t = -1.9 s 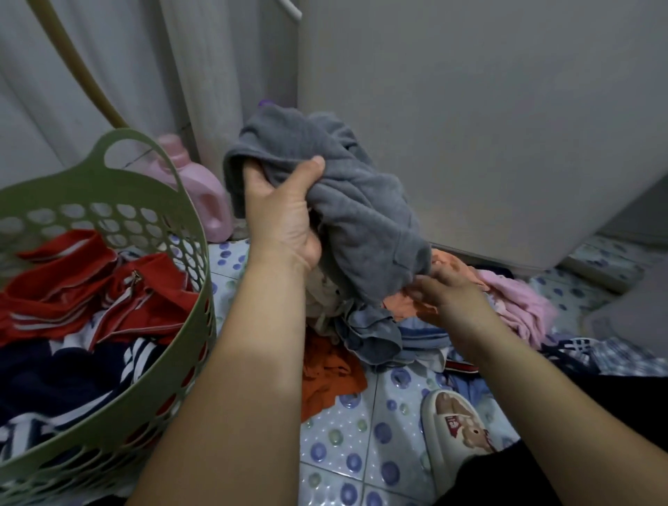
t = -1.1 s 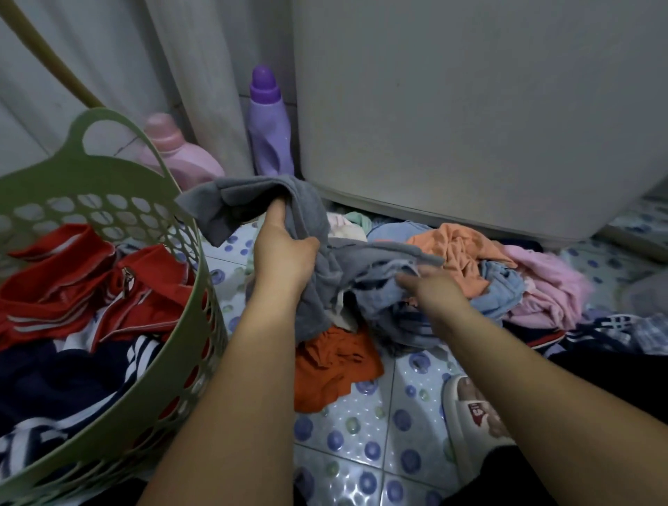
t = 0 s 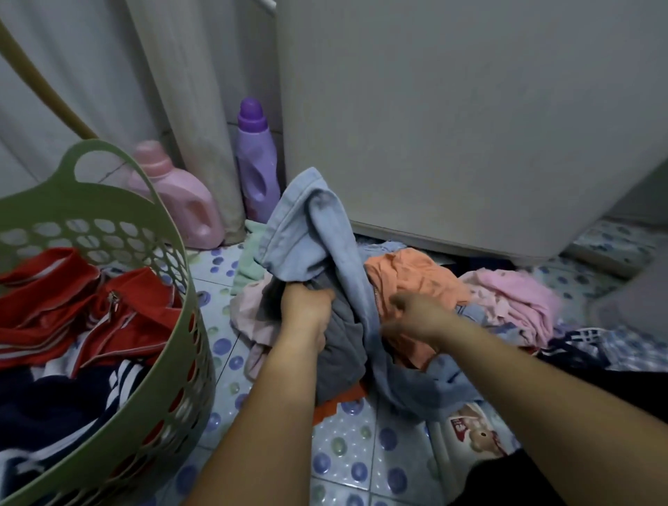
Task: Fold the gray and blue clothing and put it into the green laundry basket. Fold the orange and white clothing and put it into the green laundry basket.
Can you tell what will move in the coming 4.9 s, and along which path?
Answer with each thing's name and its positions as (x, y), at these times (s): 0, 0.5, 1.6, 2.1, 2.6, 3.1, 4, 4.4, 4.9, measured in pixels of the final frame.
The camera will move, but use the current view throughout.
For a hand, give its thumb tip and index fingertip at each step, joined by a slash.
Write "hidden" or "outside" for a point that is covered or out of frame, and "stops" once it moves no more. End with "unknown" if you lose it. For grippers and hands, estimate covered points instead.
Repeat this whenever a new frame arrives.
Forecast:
dark gray garment: (339, 339) (348, 309) (224, 165) outside outside stops
light blue denim pants: (342, 261) (348, 246) (322, 251) (101, 312) (143, 347) (163, 329) (69, 325) outside (10, 344)
salmon orange shirt: (415, 287) (415, 287) (415, 287) (415, 287) (415, 287) (415, 287) (415, 287) (415, 287) (340, 459)
left hand: (331, 294)/(328, 285) (326, 257)/(302, 238) (86, 11)/(137, 93) outside outside (54, 386)/(87, 353) outside (135, 333)/(141, 299) (317, 435)/(317, 403)
right hand: (379, 333)/(387, 312) (382, 291)/(375, 290) (246, 5)/(237, 32) outside (130, 302)/(94, 222) (200, 287)/(173, 280) (109, 310)/(124, 310) (207, 291)/(206, 288) (352, 439)/(338, 385)

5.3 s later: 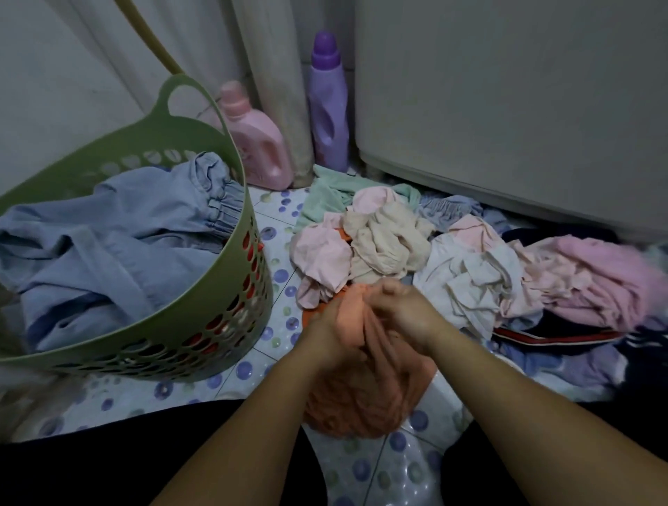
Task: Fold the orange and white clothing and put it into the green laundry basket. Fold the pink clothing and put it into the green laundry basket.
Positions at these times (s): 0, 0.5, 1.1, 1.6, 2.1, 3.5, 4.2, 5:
salmon orange shirt: (367, 365) (384, 304) (395, 310) (386, 354) (320, 351) hidden hidden hidden
white garment: (468, 282) (470, 273) (448, 273) (357, 194) (344, 220) (157, 224) (128, 245) (128, 245)
light pink garment: (320, 259) (320, 259) (320, 259) (320, 259) (320, 259) (320, 259) (316, 244) (316, 188)
left hand: (366, 355)/(347, 296) (375, 279)/(368, 275) (376, 264)/(347, 235) (377, 237)/(367, 217) (311, 191)/(306, 173) (46, 220)/(15, 185) (326, 265)/(313, 236) (306, 143)/(301, 144)
right hand: (364, 298)/(372, 304) (442, 258)/(442, 265) (445, 234)/(439, 235) (358, 118)/(370, 119) (362, 332)/(356, 252) (242, 187)/(227, 170) (368, 249)/(366, 238) (383, 244)/(382, 250)

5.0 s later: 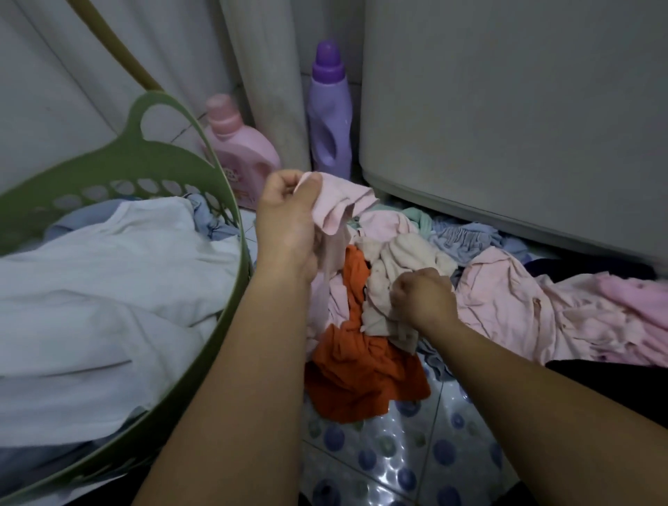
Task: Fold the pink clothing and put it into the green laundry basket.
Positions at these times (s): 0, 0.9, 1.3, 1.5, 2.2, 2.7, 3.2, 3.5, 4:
light pink garment: (329, 235) (344, 262) (320, 196) (292, 153) (396, 285) (464, 283) (533, 302) (479, 292) (385, 129)
beige garment: (402, 280) (441, 354) (504, 349) (462, 345) (465, 431) (585, 237) hidden hidden hidden
pale peach-pink garment: (384, 225) hidden hidden hidden (366, 218) (401, 256) (423, 265) (419, 265) (351, 163)
left hand: (315, 177)/(310, 180) (278, 186)/(289, 183) (412, 335)/(349, 254) (410, 287)/(350, 247) (408, 282)/(411, 279) (366, 300)/(409, 325) (368, 285)/(413, 283) (421, 229)/(429, 219) outside
right hand: (399, 286)/(398, 291) (408, 244)/(403, 249) (405, 7)/outside outside (440, 283)/(439, 275) (536, 212)/(513, 191) outside/(619, 261) (588, 250)/(579, 262) (489, 48)/(400, 86)

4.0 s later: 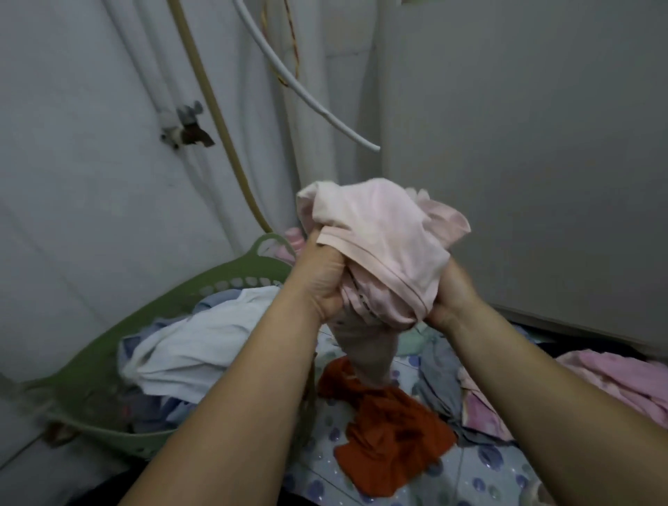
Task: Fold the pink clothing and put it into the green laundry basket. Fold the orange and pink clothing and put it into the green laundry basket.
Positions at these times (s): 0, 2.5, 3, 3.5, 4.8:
light pink garment: (384, 250) (207, 368) (254, 372) stops
pale peach-pink garment: (371, 266) (231, 411) (158, 411) (158, 411) hidden
bright orange garment: (388, 433) (388, 433) (388, 433) (381, 425) (427, 370)
pink giraffe-print shirt: (482, 409) (482, 409) (482, 409) (482, 409) (505, 375)
left hand: (358, 221)/(372, 217) (187, 403)/(199, 368) (342, 323)/(354, 310) (368, 411)/(367, 403) (402, 335)/(413, 331)
right hand: (410, 228)/(384, 237) (261, 383)/(230, 369) (362, 338)/(352, 331) (394, 418)/(395, 408) (513, 380)/(533, 374)

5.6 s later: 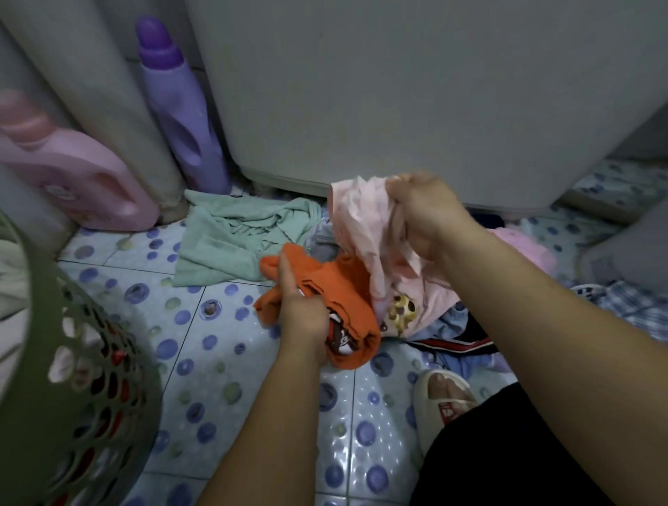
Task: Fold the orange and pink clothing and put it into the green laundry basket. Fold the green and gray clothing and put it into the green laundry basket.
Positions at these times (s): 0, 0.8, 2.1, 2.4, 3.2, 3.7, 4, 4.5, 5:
bright orange garment: (334, 303) (346, 314) outside outside hidden hidden hidden hidden hidden
pink giraffe-print shirt: (386, 256) (361, 244) outside outside outside stops
mint green garment: (242, 236) (242, 236) (242, 236) (242, 236) (242, 236) (238, 228) (231, 218) (268, 231) (289, 292)
gray Mickey Mouse pants: (324, 238) (324, 238) (324, 238) (324, 238) (324, 238) (324, 238) (324, 238) (324, 238) (349, 272)
left hand: (315, 297)/(285, 246) (313, 236)/(308, 230) outside outside (233, 253)/(228, 225) (249, 271)/(225, 243) (278, 245)/(208, 221) (251, 237)/(253, 238) (273, 261)/(254, 245)
right hand: (383, 186)/(382, 194) (406, 192)/(398, 187) outside outside (271, 260)/(269, 230) (261, 256)/(260, 251) (240, 194)/(241, 201) (340, 186)/(332, 194) (360, 277)/(371, 275)

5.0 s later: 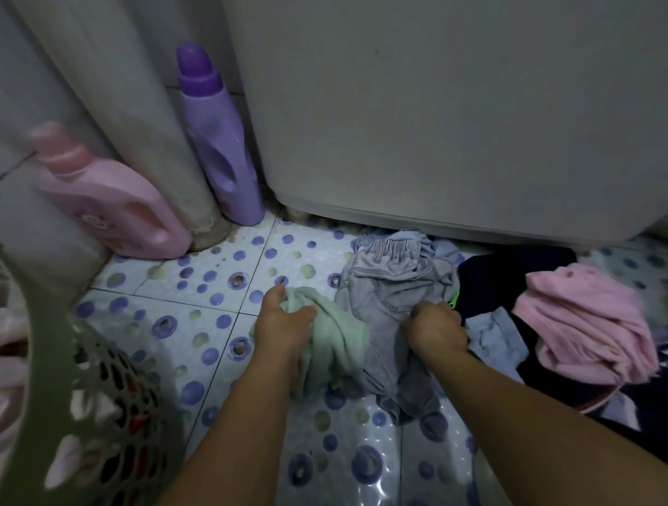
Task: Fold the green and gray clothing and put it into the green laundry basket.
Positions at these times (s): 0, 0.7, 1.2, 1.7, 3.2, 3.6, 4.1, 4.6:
gray Mickey Mouse pants: (395, 313) (424, 312) (284, 436) hidden outside outside outside outside
left hand: (311, 303)/(289, 282) (455, 308)/(338, 198) (39, 212)/outside unknown
right hand: (407, 319)/(418, 316) (382, 112)/(422, 127) (400, 165)/(391, 18) unknown

